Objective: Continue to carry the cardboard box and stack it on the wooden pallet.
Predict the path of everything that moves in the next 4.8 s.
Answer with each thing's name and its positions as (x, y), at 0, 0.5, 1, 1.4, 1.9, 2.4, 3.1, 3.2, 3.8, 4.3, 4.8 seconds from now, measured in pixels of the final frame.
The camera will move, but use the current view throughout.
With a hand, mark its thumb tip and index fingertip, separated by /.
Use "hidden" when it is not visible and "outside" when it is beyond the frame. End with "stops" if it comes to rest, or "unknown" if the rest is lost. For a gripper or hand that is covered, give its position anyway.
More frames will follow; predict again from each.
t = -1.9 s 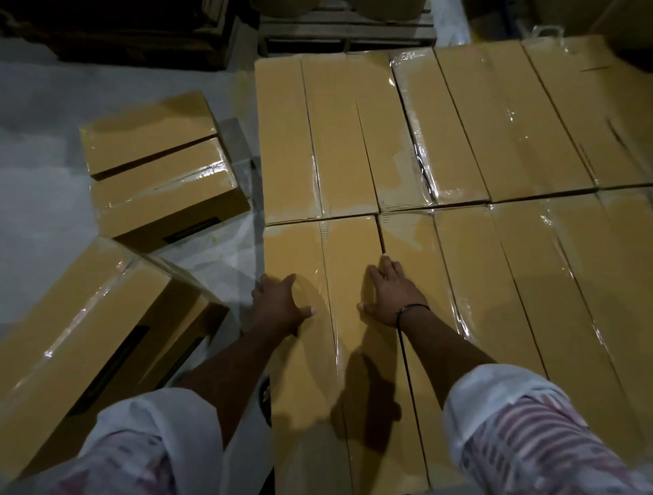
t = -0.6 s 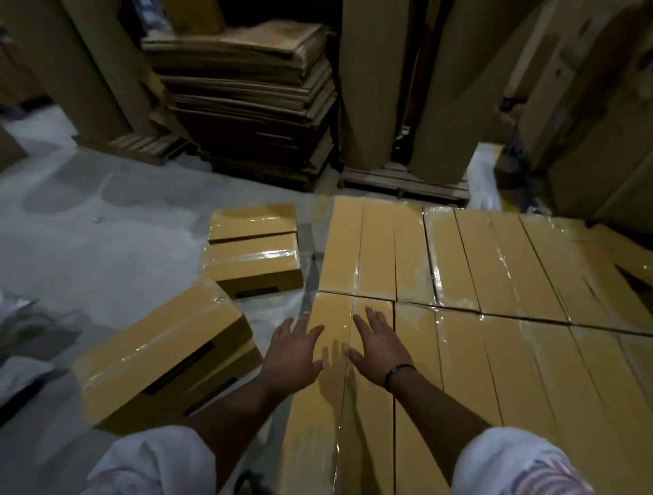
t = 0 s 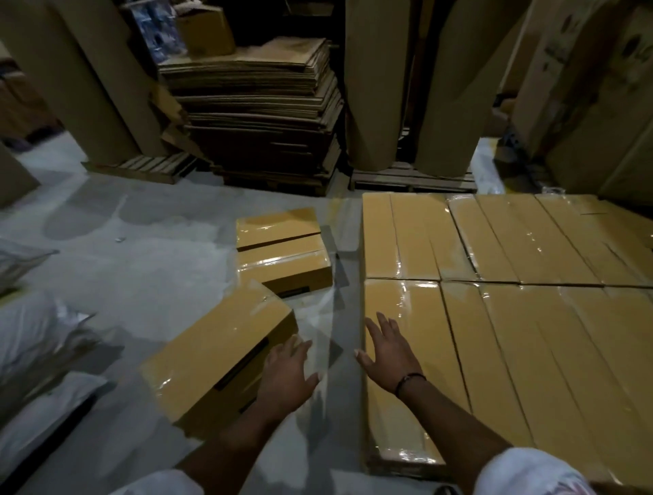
cardboard box with clear tape: (219, 349) (219, 349) (219, 349) (219, 349) (219, 349) (220, 344) (211, 318) (218, 315) (279, 344) (366, 394) (440, 375)
left hand: (322, 370)/(310, 336) (212, 387)/(201, 354) (154, 377)/(148, 354) (149, 332)/(149, 317) (168, 322)/(180, 313) (200, 337)/(212, 312) (183, 316)/(201, 293) (191, 310)/(206, 286) (254, 365)/(257, 312) (369, 430)/(348, 361) (457, 401)/(419, 343)
right hand: (357, 348)/(369, 315) (248, 363)/(268, 329) (203, 340)/(226, 322) (205, 305)/(228, 296) (210, 328)/(234, 327) (216, 347)/(241, 342) (206, 304)/(232, 298) (213, 298)/(237, 292) (271, 334)/(302, 315) (375, 390)/(397, 362) (457, 371)/(466, 341)

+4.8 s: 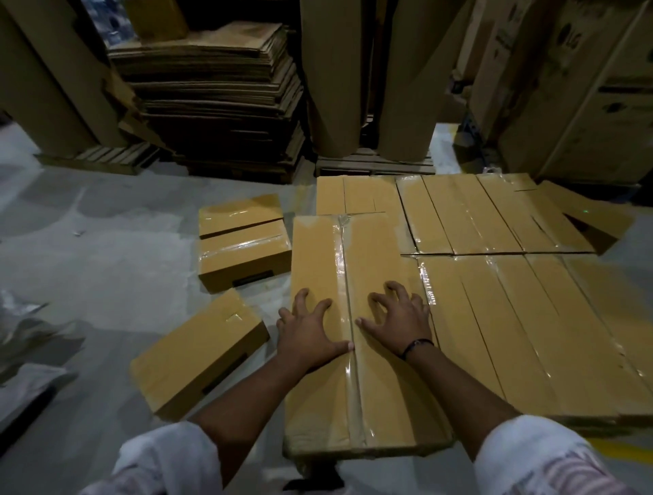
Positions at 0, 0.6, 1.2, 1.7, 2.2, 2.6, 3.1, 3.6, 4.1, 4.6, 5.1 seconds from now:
cardboard box with clear tape: (352, 329) (349, 303) (350, 313) (351, 322) (359, 318) stops
left hand: (354, 345)/(330, 301) (342, 320)/(328, 288) (325, 376)/(314, 335) (301, 412)/(303, 379) (303, 391)/(310, 369) (300, 390)/(309, 368) (299, 393)/(307, 367) (296, 396)/(308, 383) (305, 403)/(308, 390) (311, 390)/(310, 372) (317, 333)/(310, 313)
right hand: (359, 321)/(373, 297) (362, 313)/(370, 288) (373, 360)/(375, 330) (401, 415)/(389, 388) (413, 386)/(401, 374) (412, 387)/(402, 373) (412, 388)/(401, 376) (413, 393)/(403, 377) (408, 390)/(401, 382) (407, 383)/(401, 368) (391, 339)/(386, 325)

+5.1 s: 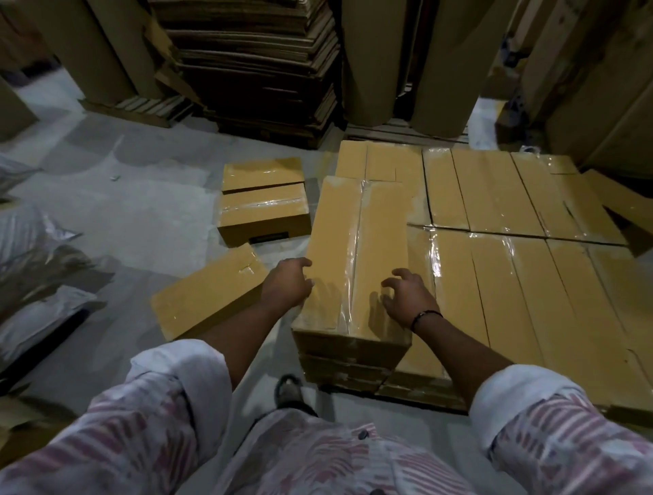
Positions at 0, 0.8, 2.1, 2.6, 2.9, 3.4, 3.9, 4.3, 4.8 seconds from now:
cardboard box with clear tape: (354, 265) (355, 245) (370, 254) (364, 262) stops
left hand: (312, 277)/(308, 258) (300, 186)/(304, 177) (313, 183)/(322, 173) (294, 197)/(302, 188) (293, 213)/(302, 207) (309, 255)/(319, 234) (287, 308)/(294, 283) (211, 287)/(214, 263) (123, 268)/(129, 249)
right hand: (384, 292)/(381, 280) (328, 196)/(334, 185) (327, 196)/(338, 175) (324, 203)/(335, 187) (325, 213)/(335, 199) (342, 252)/(355, 233) (325, 298)/(336, 273) (245, 274)/(254, 252) (154, 268)/(167, 252)

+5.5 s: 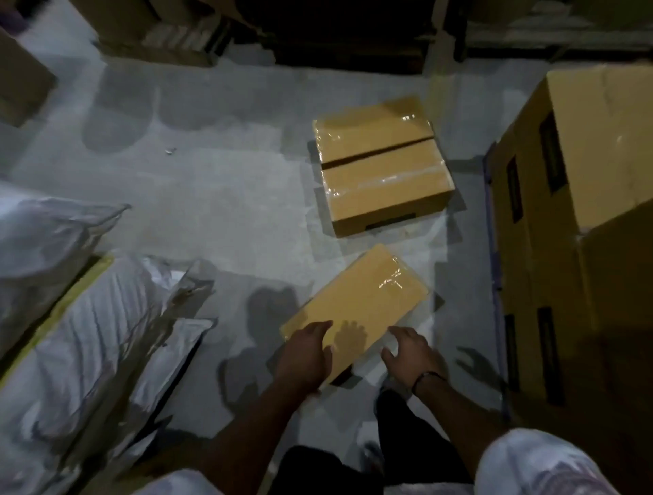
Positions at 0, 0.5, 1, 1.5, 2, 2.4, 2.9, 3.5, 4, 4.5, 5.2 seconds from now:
cardboard box with yellowish tape: (354, 309) (354, 309) (356, 310) (369, 293) (451, 323) outside outside outside outside outside outside
left hand: (332, 346)/(331, 320) (342, 313)/(343, 292) (340, 318)/(345, 297) (369, 302)/(359, 275) (488, 362)/(433, 292) outside unknown
right hand: (383, 345)/(390, 326) (360, 326)/(382, 317) (348, 326)/(368, 314) (378, 284)/(397, 273) (468, 312)/(500, 263) outside unknown

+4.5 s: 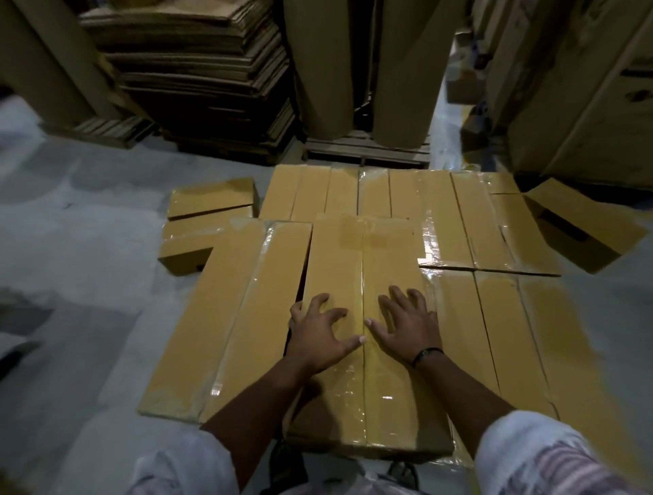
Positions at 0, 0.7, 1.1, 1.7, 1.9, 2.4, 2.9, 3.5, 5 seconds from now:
cardboard box with yellowish tape: (365, 327) (359, 345) (352, 354) (349, 360) (346, 355) (346, 346) (346, 344) (347, 343) (355, 329)
left hand: (363, 339)/(345, 312) (324, 431)/(322, 367) (273, 464)/(294, 404) (275, 465)/(290, 401) (271, 454)/(282, 394) (270, 445)/(277, 388) (270, 443)/(277, 389) (268, 447)/(277, 391) (410, 382)/(396, 340)
right hand: (368, 323)/(381, 299) (369, 380)/(377, 348) (350, 461)/(372, 404) (363, 481)/(369, 432) (356, 471)/(363, 426) (354, 460)/(361, 418) (353, 459)/(360, 418) (360, 462)/(361, 415) (419, 362)/(414, 332)

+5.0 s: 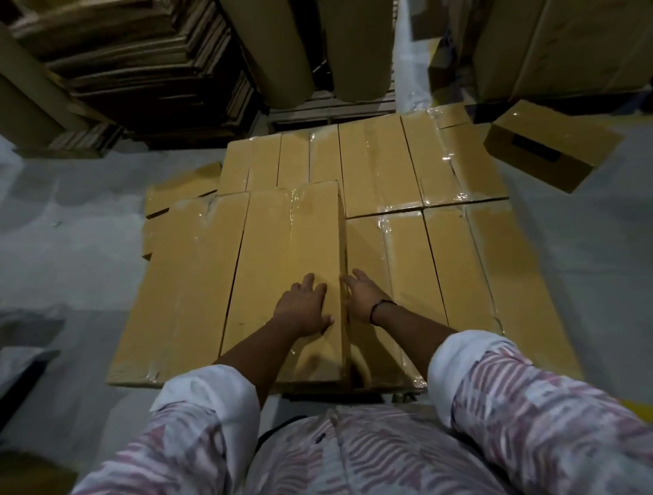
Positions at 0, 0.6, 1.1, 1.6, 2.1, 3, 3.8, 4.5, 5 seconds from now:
left hand: (334, 317)/(323, 283) (344, 311)/(337, 270) (338, 311)/(335, 268) (339, 312)/(335, 267) (337, 312)/(335, 267) (309, 317)/(288, 279) (222, 360)/(210, 330) (199, 385)/(208, 338) (207, 367)/(210, 337)
right hand: (346, 299)/(342, 274) (334, 291)/(328, 257) (331, 291)/(323, 255) (329, 290)/(323, 255) (328, 291)/(321, 257) (316, 298)/(316, 269) (235, 358)/(237, 323) (216, 383)/(217, 336) (207, 375)/(219, 339)

